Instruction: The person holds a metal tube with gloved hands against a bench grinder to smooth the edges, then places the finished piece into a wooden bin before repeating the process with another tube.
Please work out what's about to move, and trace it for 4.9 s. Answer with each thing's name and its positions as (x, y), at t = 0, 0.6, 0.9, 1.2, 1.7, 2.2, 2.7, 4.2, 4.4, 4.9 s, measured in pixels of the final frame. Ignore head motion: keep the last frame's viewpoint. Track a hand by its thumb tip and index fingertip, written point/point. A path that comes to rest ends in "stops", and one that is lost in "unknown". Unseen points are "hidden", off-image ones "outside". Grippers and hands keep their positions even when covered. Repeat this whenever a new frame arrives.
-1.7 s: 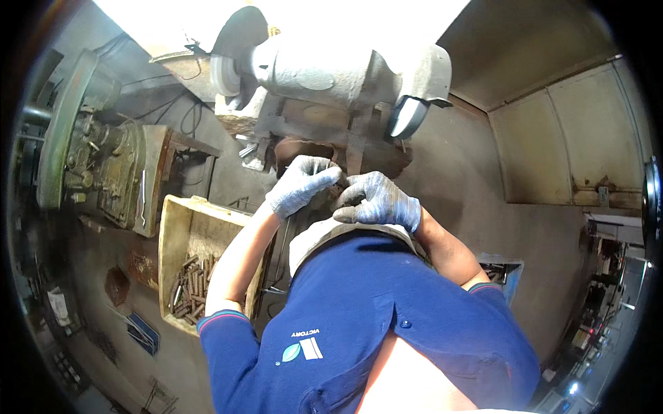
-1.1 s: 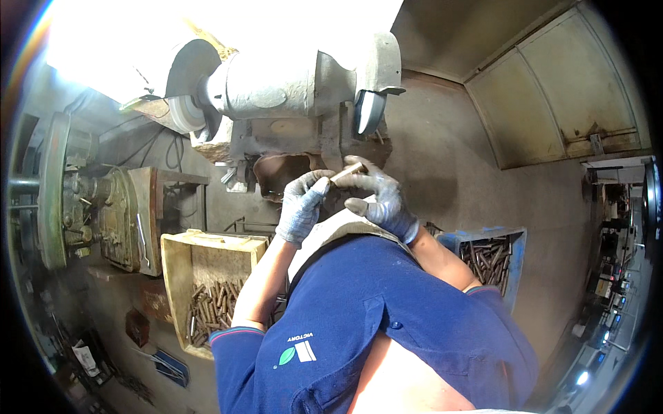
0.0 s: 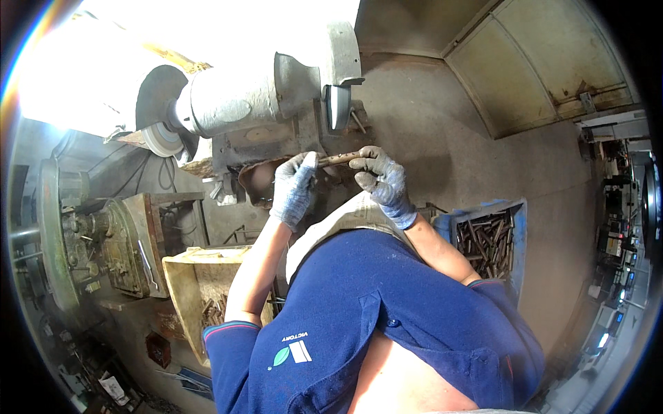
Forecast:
perforated metal tube: (339, 158) (346, 137) (354, 133) (335, 135) (348, 137) (325, 135) (331, 149) (323, 142) (328, 147) (336, 146)
left hand: (311, 155)/(320, 159) (329, 142)/(332, 140) (338, 136)/(341, 136) (318, 139)/(320, 138) (330, 137)/(333, 137) (310, 137)/(312, 137) (309, 159)/(311, 154) (301, 145)/(304, 145) (300, 148)/(304, 150) (313, 149)/(314, 148)
right hand: (355, 179)/(355, 164) (362, 154)/(361, 146) (371, 144)/(368, 140) (351, 143)/(350, 142) (363, 142)/(359, 143) (342, 142)/(339, 142) (348, 183)/(350, 156) (337, 171)/(340, 148) (341, 185)/(347, 156) (353, 179)/(354, 156)

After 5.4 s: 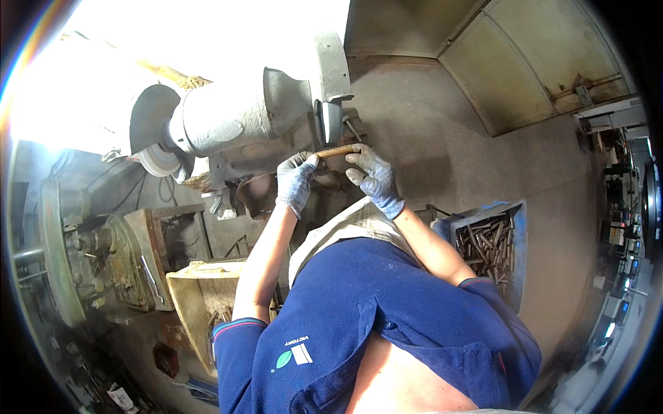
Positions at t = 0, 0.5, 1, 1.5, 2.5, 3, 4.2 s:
perforated metal tube: (335, 151) (342, 148) (319, 149) (336, 147) (343, 171) (369, 180) hidden
left hand: (314, 159)/(316, 159) (326, 153)/(329, 151) (305, 154)/(306, 153) (320, 150)/(323, 150) (319, 179)/(318, 173) (338, 188)/(339, 179) (315, 192)/(314, 193)
right hand: (347, 173)/(350, 158) (360, 155)/(359, 151) (335, 159)/(336, 154) (352, 152)/(352, 155) (355, 209)/(362, 181) (387, 212)/(389, 193) (452, 230)/(453, 233)

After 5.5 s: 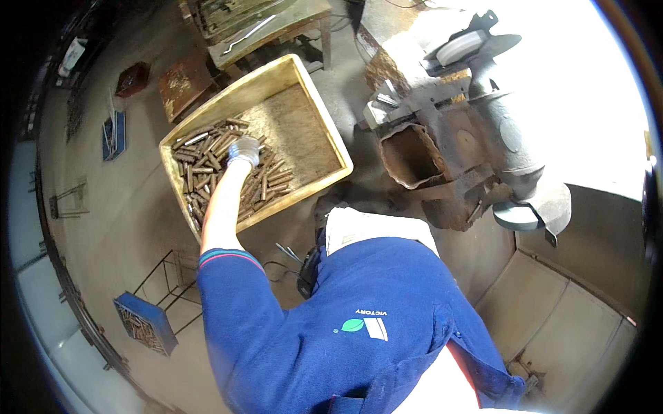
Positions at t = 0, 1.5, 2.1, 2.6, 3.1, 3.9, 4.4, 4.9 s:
perforated metal tube: hidden (489, 232) (489, 225) (482, 205) (482, 220) (487, 218) (491, 230) (489, 223)
left hand: (250, 151)/(250, 150) (479, 218)/(478, 215) (484, 215)/(485, 215) (476, 194)/(476, 194) (478, 207)/(477, 208) (478, 203)/(478, 202) (484, 206)/(481, 207) (481, 210)/(480, 209)
right hand: (434, 291)/(430, 295) (481, 252)/(488, 247) (486, 243)/(488, 240) (481, 224)/(481, 221) (483, 234)/(479, 231) (476, 242)/(485, 235) (476, 260)/(490, 248) (478, 244)/(487, 238)

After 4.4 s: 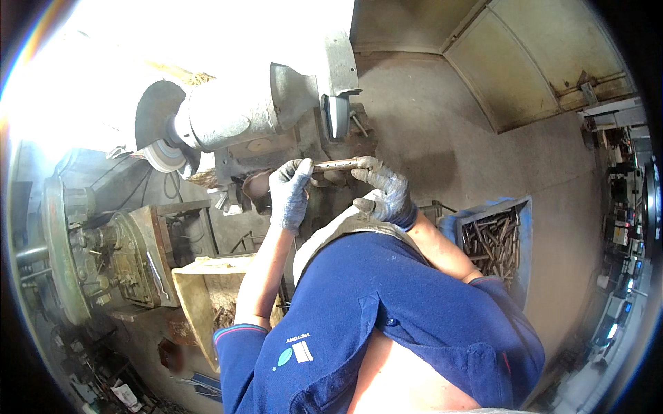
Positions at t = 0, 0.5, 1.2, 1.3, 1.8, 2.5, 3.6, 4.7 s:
perforated metal tube: (336, 166) (342, 149) (326, 144) (333, 143) (325, 142) (363, 166) hidden hidden
left hand: (308, 165)/(313, 165) (323, 157)/(324, 156) (314, 148)/(316, 147) (321, 147)/(323, 146) (313, 147)/(314, 146) (336, 175)/(336, 164) (276, 202)/(276, 197) (238, 299)/(237, 299)
right hand: (354, 206)/(355, 174) (358, 172)/(359, 155) (342, 158)/(344, 149) (349, 156)/(352, 149) (342, 154)/(343, 147) (377, 210)/(383, 178) (444, 205)/(447, 198) (416, 185)/(417, 184)

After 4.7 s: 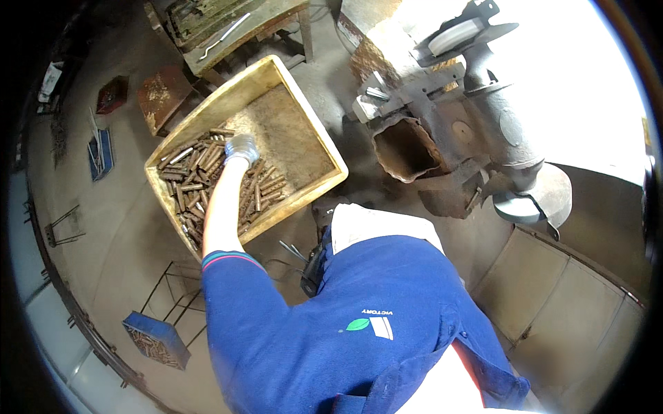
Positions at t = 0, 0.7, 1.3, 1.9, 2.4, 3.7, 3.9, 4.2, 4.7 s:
perforated metal tube: hidden (288, 178) (470, 212) (489, 230) (466, 195) (487, 216) (489, 220) (484, 213) (481, 210)
left hand: (252, 146)/(250, 144) (274, 175)/(278, 171) (458, 196)/(459, 199) (482, 210)/(475, 208) (450, 186)/(450, 183) (478, 201)/(479, 199) (483, 208)/(483, 208) (477, 199)/(477, 199) (474, 196)/(474, 197)
right hand: (447, 269)/(445, 269) (461, 287)/(457, 286) (461, 250)/(481, 229) (485, 254)/(487, 243) (480, 224)/(474, 210) (477, 236)/(485, 231) (480, 237)/(487, 233) (482, 231)/(485, 227) (481, 227)/(481, 224)

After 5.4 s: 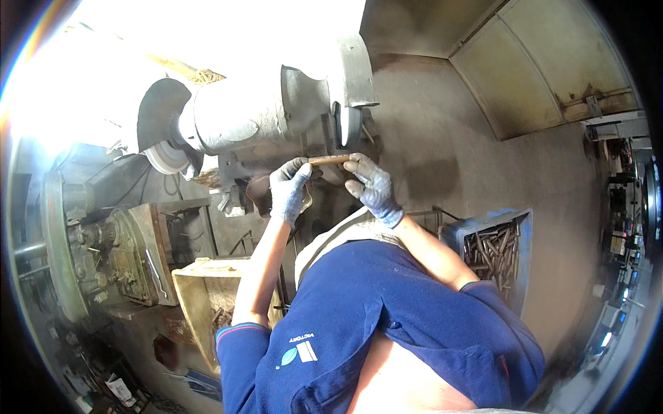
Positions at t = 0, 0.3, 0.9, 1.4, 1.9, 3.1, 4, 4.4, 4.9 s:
perforated metal tube: (329, 159) (339, 173) (348, 157) (359, 151) (332, 151) (343, 171) (352, 150) (335, 149) (339, 151)
left hand: (308, 164)/(310, 163) (309, 169)/(313, 171) (328, 163)/(329, 160) (343, 154)/(345, 152) (317, 155)/(318, 154) (322, 178)/(324, 173) (335, 152)/(339, 152) (322, 152)/(324, 152) (322, 158)/(324, 155)
right hand: (347, 185)/(348, 167) (352, 215)/(357, 183) (365, 179)/(367, 165) (374, 164)/(374, 156) (351, 161)/(350, 157) (358, 203)/(364, 176) (367, 161)/(368, 154) (354, 162)/(354, 155) (355, 167)/(356, 156)

